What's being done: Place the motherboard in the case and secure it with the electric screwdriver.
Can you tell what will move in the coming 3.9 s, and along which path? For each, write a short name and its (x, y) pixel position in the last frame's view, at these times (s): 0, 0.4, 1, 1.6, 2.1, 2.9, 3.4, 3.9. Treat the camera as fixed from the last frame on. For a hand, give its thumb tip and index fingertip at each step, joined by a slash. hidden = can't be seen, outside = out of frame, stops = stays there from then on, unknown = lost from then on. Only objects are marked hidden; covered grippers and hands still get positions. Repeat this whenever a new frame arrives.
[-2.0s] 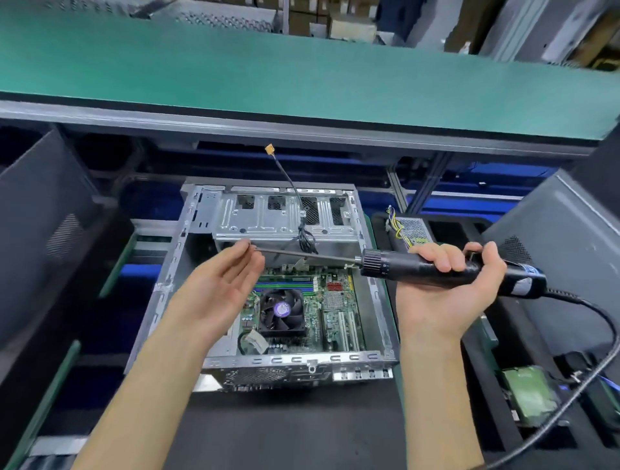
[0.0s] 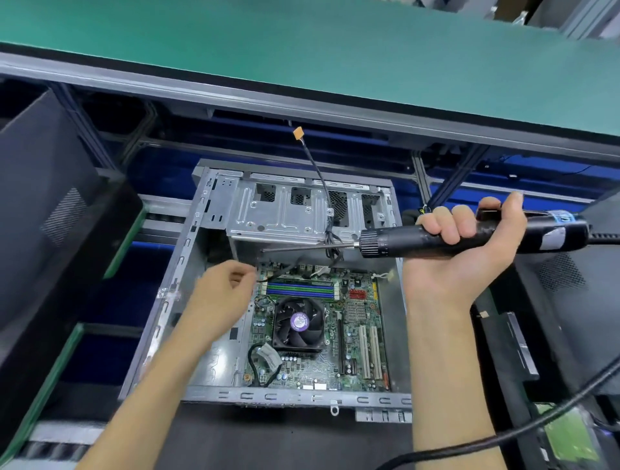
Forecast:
black corded electric screwdriver: hidden (388, 223) (333, 223) (309, 229) (286, 233) (264, 233) (258, 229) (255, 222)
left hand: (252, 272)/(256, 269) (250, 324)/(263, 289) (244, 342)/(263, 295) (247, 342)/(263, 296) (249, 344)/(263, 296) (249, 345)/(262, 297) (249, 347)/(263, 299) (256, 347)/(263, 298)

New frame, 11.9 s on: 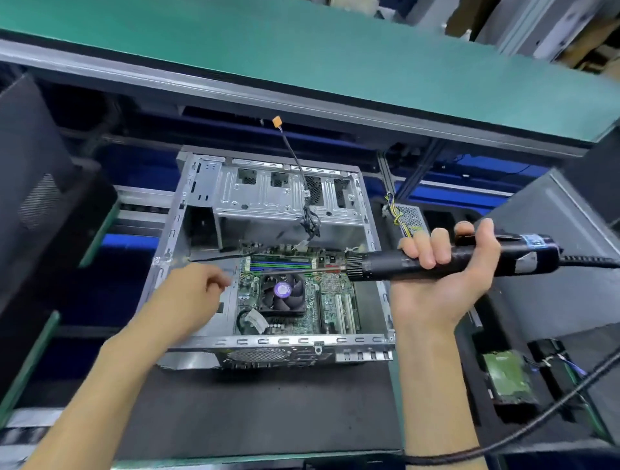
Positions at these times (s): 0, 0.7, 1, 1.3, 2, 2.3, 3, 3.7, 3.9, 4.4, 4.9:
black corded electric screwdriver: (446, 261) (356, 221) (338, 211) (321, 219) (301, 236) (293, 239) (279, 244) (257, 252) (253, 252) (255, 251) (322, 235)
left hand: (211, 285)/(232, 287) (224, 325)/(249, 321) (198, 287)/(225, 284) (203, 284)/(234, 273) (206, 293)/(235, 286) (206, 296)/(232, 290) (209, 298)/(230, 293) (205, 296)/(219, 296) (206, 294)/(222, 295) (209, 296)/(222, 298) (212, 292)/(241, 283)
right hand: (475, 219)/(456, 240) (357, 186)/(347, 200) (331, 182)/(325, 197) (303, 195)/(301, 209) (269, 225)/(273, 235) (258, 231)/(264, 241) (246, 238)/(253, 247) (214, 252)/(227, 261) (211, 253)/(222, 263) (216, 251)/(224, 257) (300, 214)/(303, 231)

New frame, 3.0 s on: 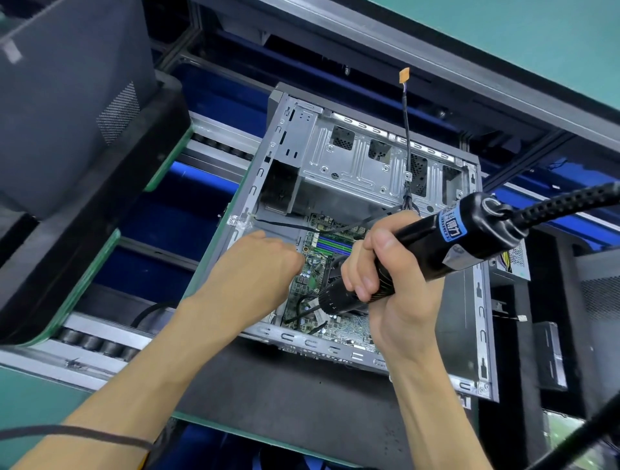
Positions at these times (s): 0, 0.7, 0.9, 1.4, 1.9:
black corded electric screwdriver: (412, 255) (384, 261) (381, 262) (383, 260) (504, 274)
left hand: (275, 270)/(295, 270) (273, 269)/(288, 274) (274, 267)/(290, 272) (277, 270)/(289, 275) (281, 267)/(312, 264)
right hand: (367, 234)/(369, 247) (326, 244)/(336, 258) (323, 244)/(334, 262) (329, 244)/(337, 255) (485, 235)/(460, 251)

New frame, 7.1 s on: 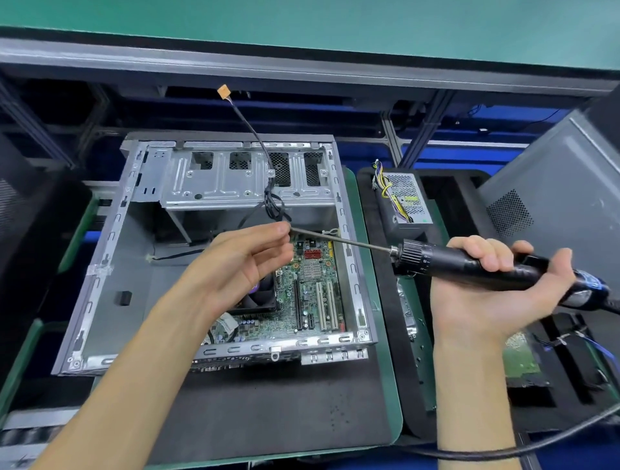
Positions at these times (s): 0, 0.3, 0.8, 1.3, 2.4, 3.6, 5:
black corded electric screwdriver: hidden (488, 261) (479, 254) (484, 248) (358, 168) (319, 161) hidden

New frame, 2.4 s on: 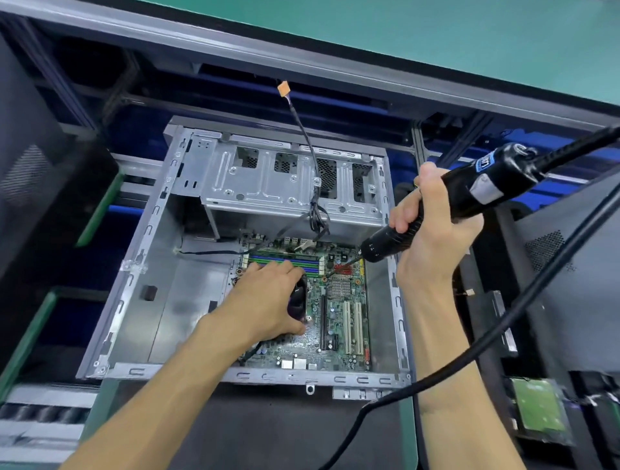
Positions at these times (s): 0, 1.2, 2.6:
black corded electric screwdriver: (441, 205) (394, 188) hidden
right hand: (421, 166)/(418, 181) (356, 165)/(372, 201) unknown

